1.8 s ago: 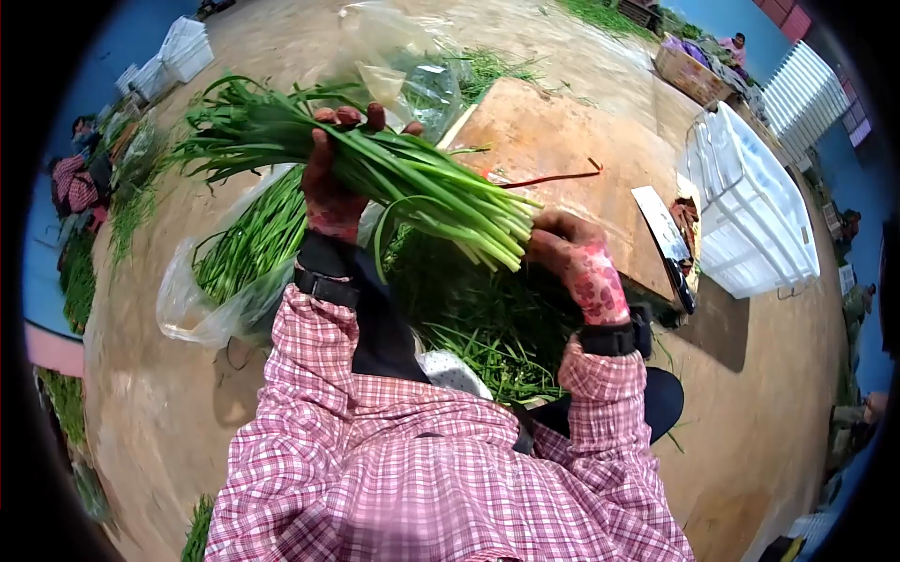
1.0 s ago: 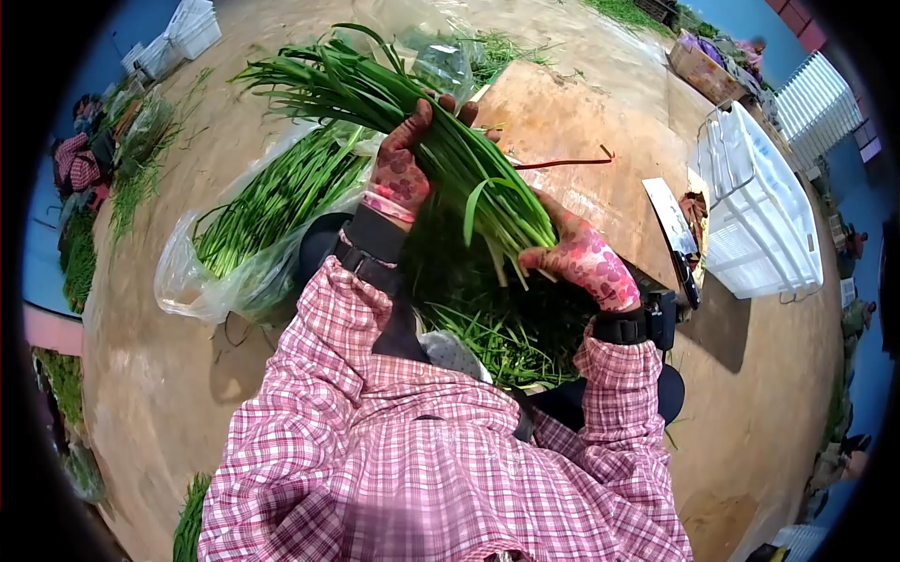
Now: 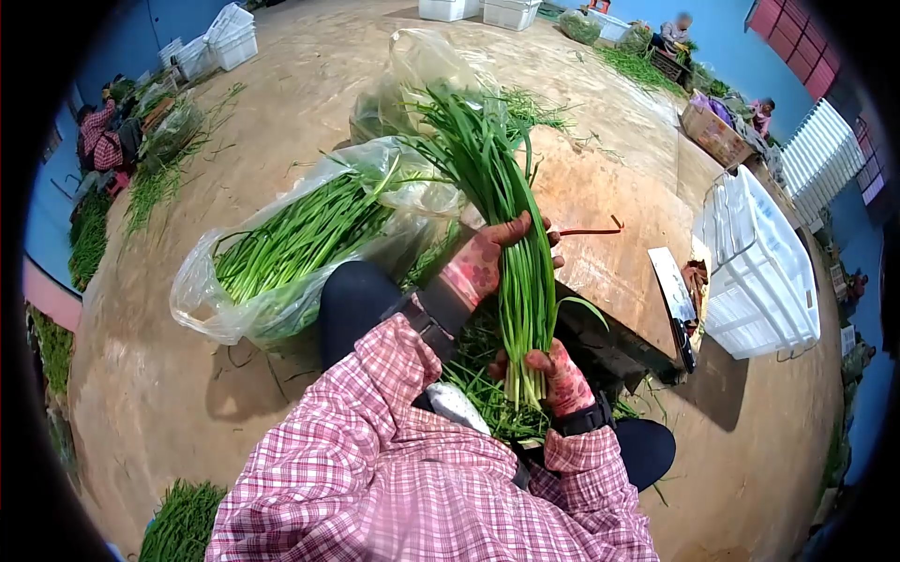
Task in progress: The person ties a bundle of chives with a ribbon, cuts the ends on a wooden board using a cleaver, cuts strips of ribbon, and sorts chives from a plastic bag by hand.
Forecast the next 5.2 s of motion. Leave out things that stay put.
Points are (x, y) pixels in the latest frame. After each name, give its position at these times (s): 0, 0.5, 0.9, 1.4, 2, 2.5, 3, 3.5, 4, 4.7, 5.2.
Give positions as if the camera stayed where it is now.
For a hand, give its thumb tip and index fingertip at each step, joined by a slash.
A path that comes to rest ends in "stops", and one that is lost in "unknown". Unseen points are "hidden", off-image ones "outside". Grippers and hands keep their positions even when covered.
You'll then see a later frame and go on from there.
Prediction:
bunch of green chives: (515, 239) (624, 275) (628, 280) (743, 253) (599, 212) stops
red ribbon strip: (594, 250) (594, 250) (594, 250) (610, 233) (550, 206) stops
left hand: (526, 217)/(543, 225) (565, 251)/(614, 280) (628, 319)/(630, 313) (580, 266)/(573, 235) (560, 256)/(566, 231) (554, 236)/(561, 224) (609, 261)/(617, 250) (598, 213)/(608, 204) (434, 159)/(437, 157) (573, 263)/(570, 257) (568, 253)/(566, 248)
right hand: (534, 351)/(510, 339) (613, 342)/(597, 343) (601, 345)/(596, 343) (735, 293)/(722, 277) (587, 247)/(580, 252) (613, 254)/(613, 261) (626, 266)/(618, 268) (629, 251)/(626, 250) (594, 239)/(601, 233) (592, 256)/(584, 239) (588, 239)/(587, 244)

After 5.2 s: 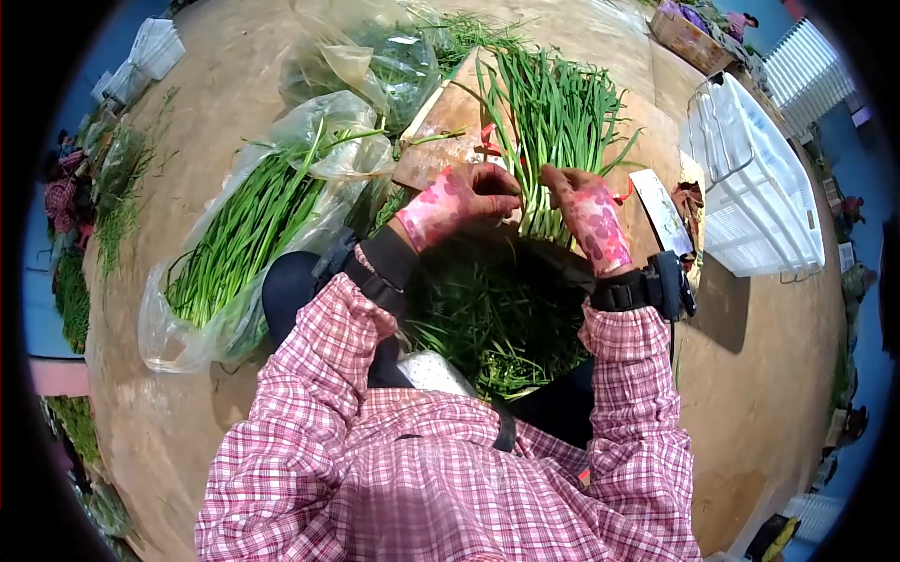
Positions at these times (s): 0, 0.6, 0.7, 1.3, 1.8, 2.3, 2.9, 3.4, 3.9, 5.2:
single chive stalk: hidden hidden hidden hidden hidden (551, 189) (518, 169) (486, 189) (462, 182) hidden
left hand: (517, 204)/(515, 196) (529, 191)/(519, 189) (531, 193)/(523, 187) (549, 193)/(520, 175) (525, 184)/(520, 186) (551, 208)/(536, 191) (485, 165)/(482, 173) (499, 226)/(505, 202) (468, 203)/(461, 183) (304, 162)/(293, 159)
right hand: (545, 178)/(547, 182) (552, 221)/(554, 199) (552, 221)/(551, 200) (534, 260)/(536, 255) (535, 288)/(537, 276) (565, 208)/(577, 200) (569, 210)/(578, 203) (501, 239)/(512, 237) (498, 336)/(513, 333) (370, 227)/(375, 221)

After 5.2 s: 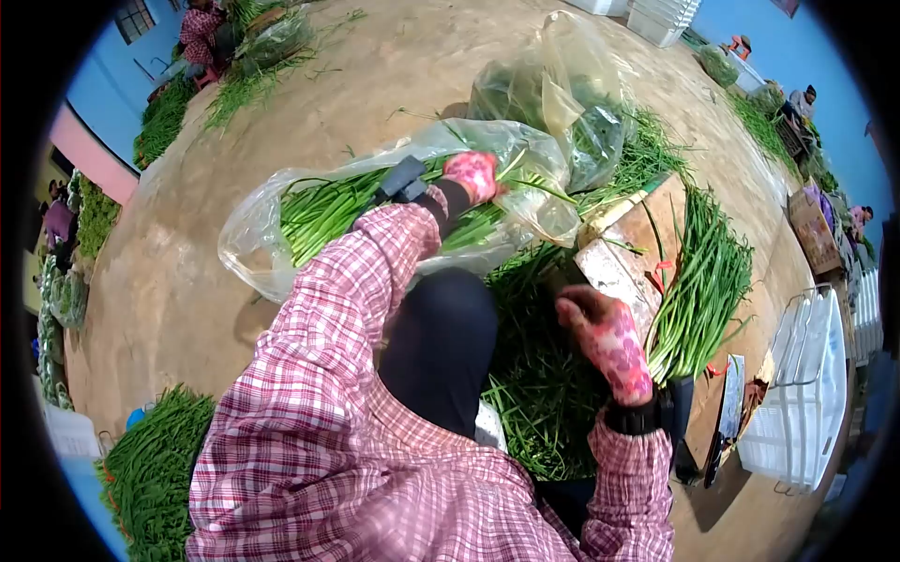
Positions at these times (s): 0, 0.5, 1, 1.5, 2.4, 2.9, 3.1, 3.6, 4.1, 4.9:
bunch of green chives: hidden hidden hidden hidden (330, 215) (336, 192) (356, 179) (370, 111) (377, 58) (649, 164)
clear plastic bag of chives: (394, 208) (396, 220) (388, 224) (373, 223) (367, 213) stops
long chive stem with pale tip: (534, 185) (534, 185) (486, 183) (490, 96) hidden hidden hidden hidden hidden hidden
left hand: (502, 187)/(491, 176) (445, 192)/(446, 191) (386, 127)/(386, 127) (342, 313)/(350, 304) (318, 276)/(299, 259) (317, 198)/(308, 189) (315, 215)/(306, 203) (402, 276)/(376, 234) (353, 193)/(418, 196) (677, 226)/(676, 163)
right hand: (565, 303)/(564, 298) (534, 159)/(535, 160) (507, 145)/(510, 159) (528, 36)/(527, 27) (317, 226)/(316, 206) (325, 209)/(324, 186) (341, 191)/(338, 170) (361, 79)/(363, 61) (378, 69)/(364, 24) (737, 363)/(743, 197)

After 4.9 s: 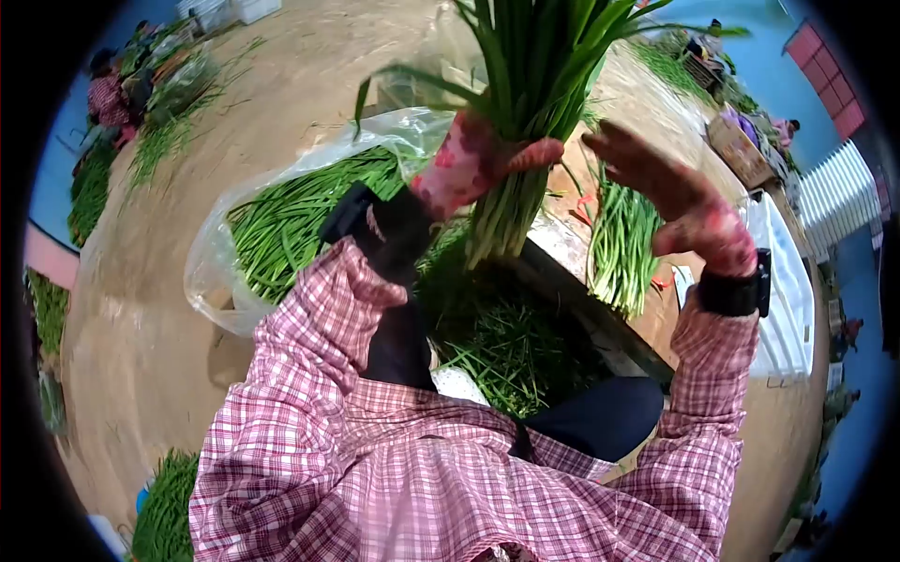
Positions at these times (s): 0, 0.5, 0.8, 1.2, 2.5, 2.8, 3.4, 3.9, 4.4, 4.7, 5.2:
bunch of green chives: (527, 112) (623, 135) (584, 121) (473, 150) (457, 198) (476, 211) (458, 206) (452, 197) (479, 202) (468, 192) (480, 190)
left hand: (561, 154)/(553, 106) (614, 172)/(615, 125) (588, 139)/(586, 115) (494, 140)/(496, 137) (462, 169)/(467, 167) (486, 184)/(490, 181) (457, 172)/(461, 169) (456, 163)/(458, 162) (477, 188)/(477, 167) (466, 157)/(463, 156) (470, 202)/(477, 158)
right hand: (647, 247)/(616, 116) (600, 159)/(598, 146) (601, 131)/(588, 114) (556, 262)/(564, 245) (568, 327)/(570, 320) (551, 307)/(548, 307) (566, 303)/(562, 304) (557, 315)/(564, 304) (549, 302)/(550, 275) (563, 291)/(534, 286) (540, 298)/(543, 278)

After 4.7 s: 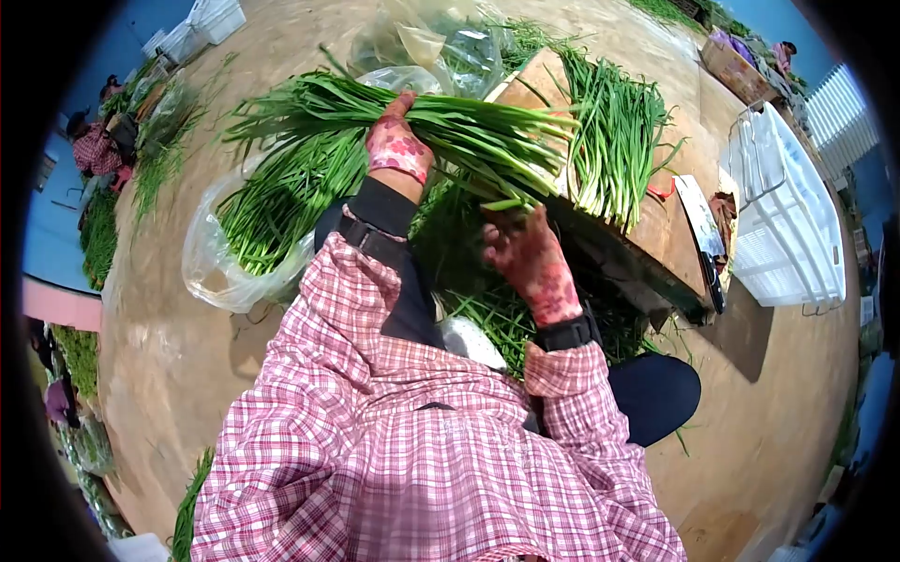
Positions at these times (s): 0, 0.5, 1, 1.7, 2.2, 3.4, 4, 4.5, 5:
bunch of green chives: (422, 126) (433, 121) (436, 138) (383, 139) (376, 145) (353, 162) (334, 174) (353, 174) (344, 179)
left hand: (410, 92)/(411, 94) (426, 135)/(424, 92) (416, 102)/(428, 101) (335, 104)/(354, 90) (334, 116)/(336, 79) (314, 139)/(313, 116) (310, 157)/(298, 144) (322, 156)/(314, 146) (298, 144)/(297, 149)
right hand: (537, 202)/(507, 204) (514, 215)/(517, 196) (564, 193)/(565, 184) (572, 205)/(571, 190) (503, 226)/(498, 203) (472, 210)/(475, 192) (548, 165)/(545, 157) (481, 220)/(480, 202) (533, 237)/(525, 218)

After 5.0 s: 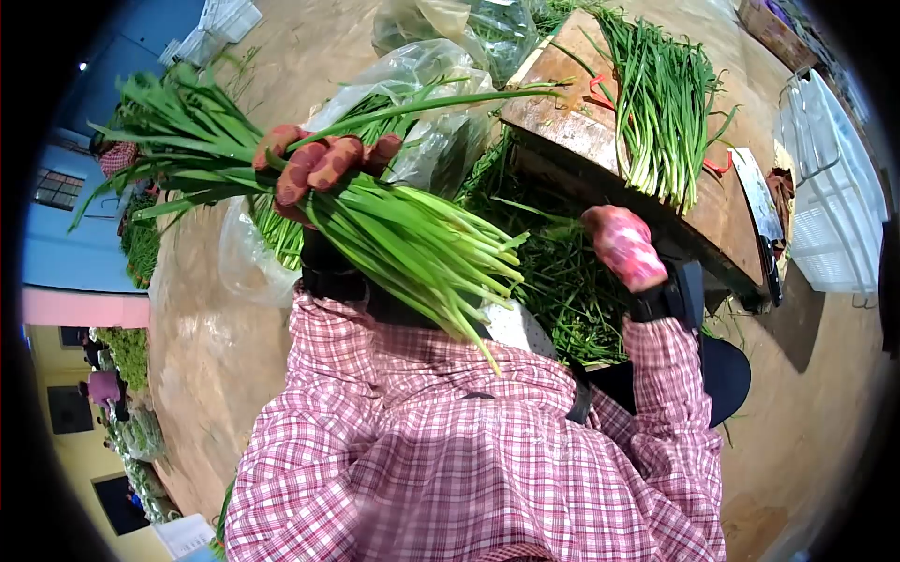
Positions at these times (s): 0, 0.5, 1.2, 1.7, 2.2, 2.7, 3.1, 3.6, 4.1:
bunch of green chives: (330, 200) (358, 153) (398, 105) (413, 97) (560, 109) (570, 126) (570, 138) stops
left hand: (271, 169)/(269, 176) (300, 138)/(299, 100) (362, 63)/(378, 61) (428, 79)/(441, 77) (512, 85)/(495, 74) (583, 183)/(578, 185) (562, 191)/(604, 195) (557, 200)/(598, 204) (550, 199)/(600, 203)
right hand: (576, 226)/(567, 203) (580, 234)/(572, 216) (592, 246)/(590, 231) (495, 232)/(546, 125) (568, 192)/(552, 192) (589, 209)/(570, 215) (628, 201)/(626, 209) (622, 172)/(622, 161) (694, 203)/(692, 224)

